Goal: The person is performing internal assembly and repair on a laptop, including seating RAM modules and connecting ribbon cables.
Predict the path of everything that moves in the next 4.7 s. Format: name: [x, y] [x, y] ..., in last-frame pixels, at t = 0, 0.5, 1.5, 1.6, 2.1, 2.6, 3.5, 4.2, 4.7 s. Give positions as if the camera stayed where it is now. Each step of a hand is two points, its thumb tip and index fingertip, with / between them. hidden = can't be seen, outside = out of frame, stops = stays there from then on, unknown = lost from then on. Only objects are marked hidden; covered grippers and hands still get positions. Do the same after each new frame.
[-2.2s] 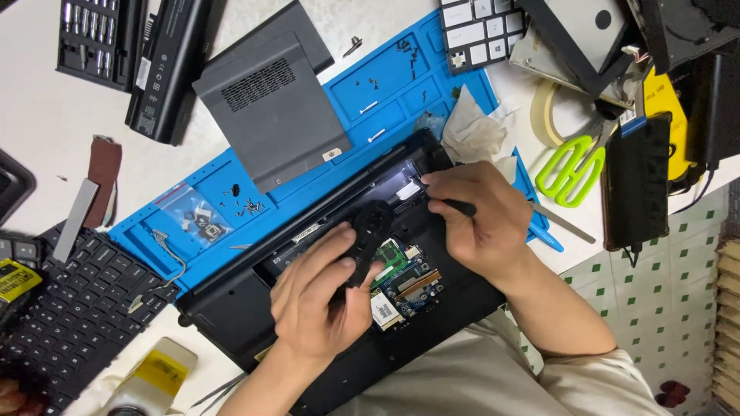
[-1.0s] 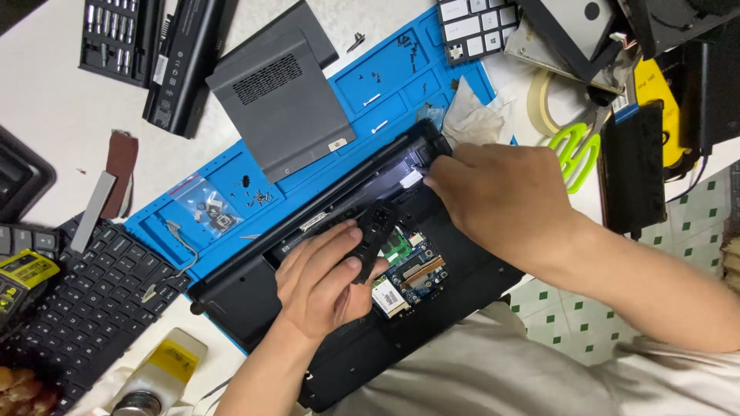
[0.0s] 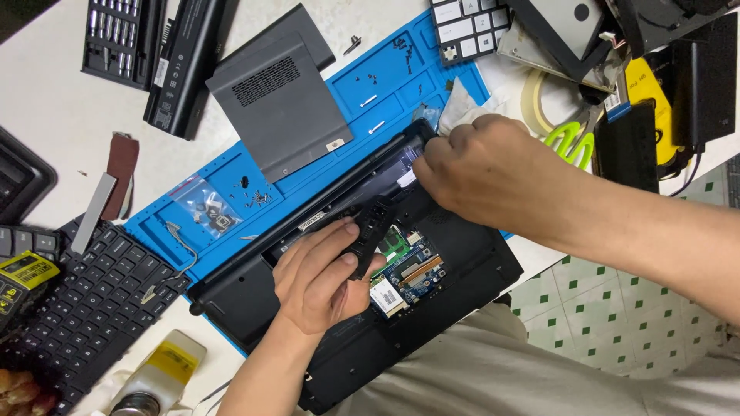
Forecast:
small black flashlight: [369, 233] [363, 234] [401, 240] [414, 245] [422, 232] [421, 224] [425, 221] [424, 219] [424, 215]
black precision screwdriver: hidden hidden [482, 169] [482, 173] [473, 179] [473, 182] [528, 183] [479, 170] [465, 168]
left hand: [382, 261]/[350, 258] [376, 262]/[342, 257] [412, 290]/[400, 291] [436, 298]/[426, 295] [444, 277]/[441, 277] [447, 272]/[443, 269] [442, 263]/[446, 266] [432, 266]/[440, 266] [438, 266]/[440, 261]
right hand: [457, 150]/[466, 176] [439, 158]/[461, 192] [483, 172]/[488, 170] [480, 180]/[489, 178] [473, 184]/[483, 177] [474, 188]/[483, 178] [521, 189]/[531, 182] [460, 182]/[466, 164] [441, 173]/[454, 159]

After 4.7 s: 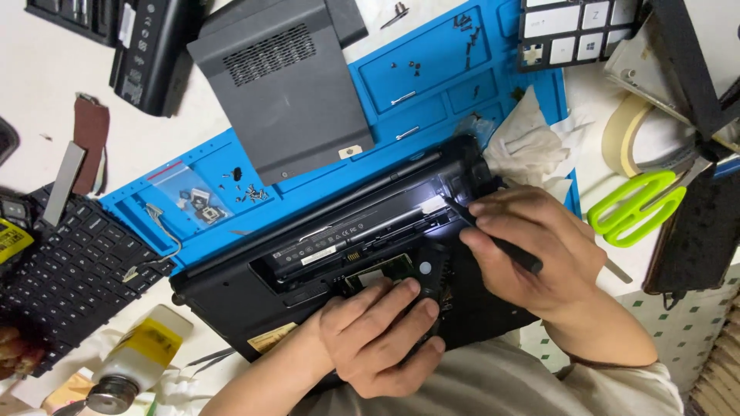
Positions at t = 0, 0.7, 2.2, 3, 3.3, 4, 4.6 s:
small black flashlight: [431, 275] [428, 281] [414, 298] [411, 294] [410, 293] [424, 336] [430, 323]
black precision screwdriver: [497, 237] [473, 240] [461, 244] [465, 238] [468, 241] [548, 264] [555, 302]
left hand: [433, 349]/[437, 343] [433, 357]/[433, 350] [415, 359]/[413, 370] [406, 363]/[412, 367] [422, 343]/[411, 365] [424, 411]/[428, 415] [419, 364]/[435, 362]
right hand: [464, 234]/[485, 219] [448, 233]/[467, 224] [436, 256]/[457, 251] [441, 274]/[467, 258] [438, 258]/[461, 251] [564, 294]/[558, 261] [533, 319]/[535, 296]

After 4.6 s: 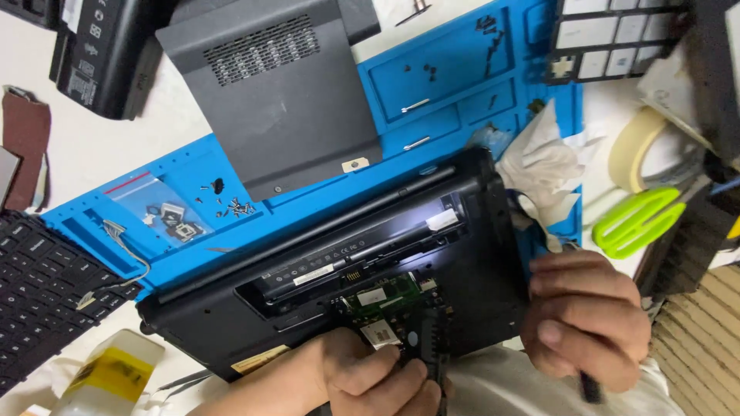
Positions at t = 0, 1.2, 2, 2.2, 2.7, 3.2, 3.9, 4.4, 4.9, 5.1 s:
small black flashlight: [429, 344] [404, 339] [414, 368] [446, 358] [450, 335] [437, 317] stops
black precision screwdriver: [571, 335] [464, 258] [496, 297] hidden hidden hidden hidden hidden hidden hidden
left hand: [420, 390]/[435, 386] [403, 404]/[415, 386] outside outside [250, 290]/[192, 279] [253, 297]/[225, 271] [261, 270]/[224, 280] [286, 272]/[259, 256] [312, 239]/[316, 244] [307, 238]/[313, 252]
right hand: [550, 353]/[548, 326] [452, 265]/[463, 234] [472, 333]/[455, 279] [477, 321]/[452, 313] [473, 313]/[458, 281] [458, 295]/[443, 268] [467, 299]/[447, 264] [464, 308]/[444, 264] [464, 302]/[442, 270] [459, 304]/[439, 272]

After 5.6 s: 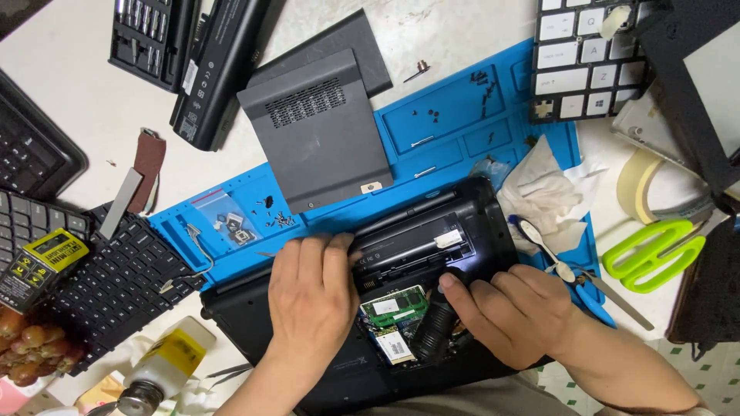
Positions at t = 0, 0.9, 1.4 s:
small black flashlight: [438, 320] [538, 223] [561, 195]
left hand: [350, 246]/[344, 239] [360, 247]/[344, 253] [317, 332]/[295, 316]
right hand: [456, 316]/[445, 278] [536, 233]/[570, 194] [536, 211]/[607, 177]

